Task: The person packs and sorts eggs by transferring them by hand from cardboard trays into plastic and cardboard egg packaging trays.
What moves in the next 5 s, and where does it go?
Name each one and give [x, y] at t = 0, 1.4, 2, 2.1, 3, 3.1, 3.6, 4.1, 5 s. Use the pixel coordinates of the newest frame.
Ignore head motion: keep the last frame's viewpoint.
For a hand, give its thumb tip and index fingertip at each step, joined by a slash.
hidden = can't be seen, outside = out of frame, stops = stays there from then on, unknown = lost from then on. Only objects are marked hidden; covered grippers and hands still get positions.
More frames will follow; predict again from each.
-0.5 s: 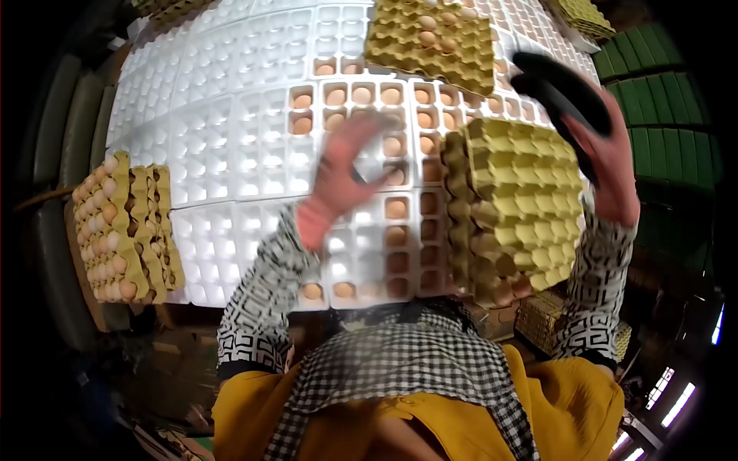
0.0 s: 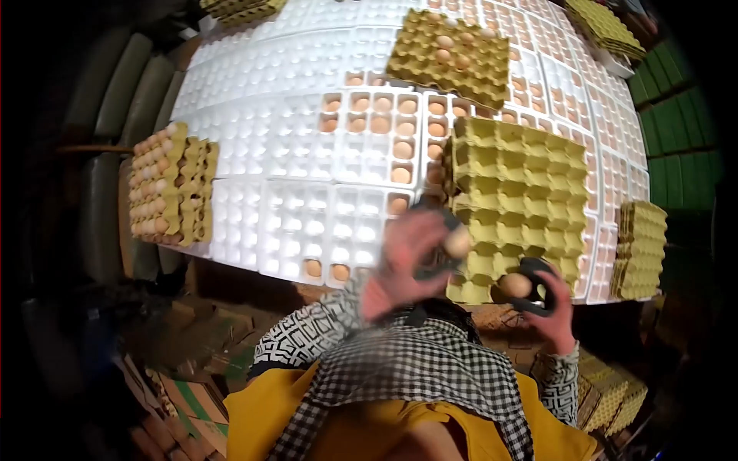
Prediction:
empty yellow-green cardboard egg tray: [519, 207] [647, 231] [640, 251] stops
handful of brown eggs: hidden hidden hidden hidden hidden hidden hidden [605, 170] [370, 167]
left hand: [453, 267]/[451, 226] [491, 206]/[492, 168] [496, 202]/[489, 168] [496, 199]/[491, 166] [527, 167]/[528, 147] [530, 162]/[534, 144] [525, 194]/[535, 174] [550, 199]/[553, 173] [340, 183]/[329, 161]
right hand: [519, 306]/[533, 272] [659, 303]/[671, 282] [654, 276]/[660, 260] [650, 252]/[661, 233] [562, 170]/[565, 159] [598, 173]/[592, 155] [549, 182]/[546, 171] [603, 185]/[594, 178] [372, 188]/[385, 164]

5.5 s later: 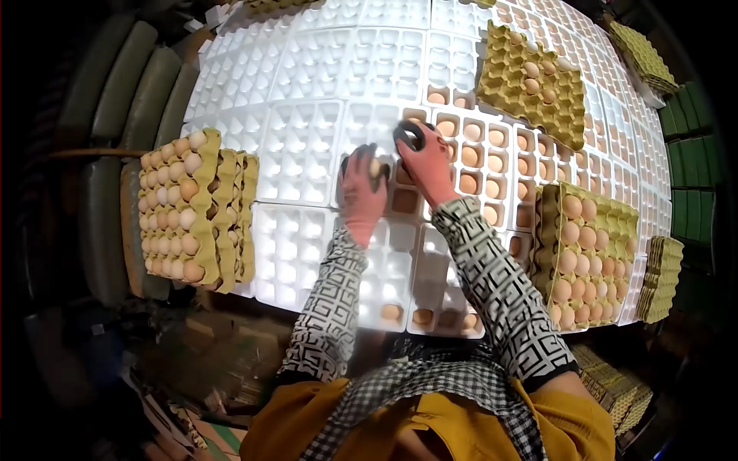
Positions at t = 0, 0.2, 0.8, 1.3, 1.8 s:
pair of brown eggs: hidden hidden [627, 251] [640, 236] [598, 234]
brown egg: [572, 206] [572, 206] [572, 206] [553, 221] hidden
left hand: [381, 173]/[365, 149] [386, 179]/[372, 154] [575, 218]/[586, 196] [576, 247]/[574, 214] [565, 282]/[574, 252]
right hand: [395, 140]/[405, 126] [368, 149]/[368, 124] [625, 260]/[635, 236] [649, 233]/[638, 214] [597, 250]/[606, 226]

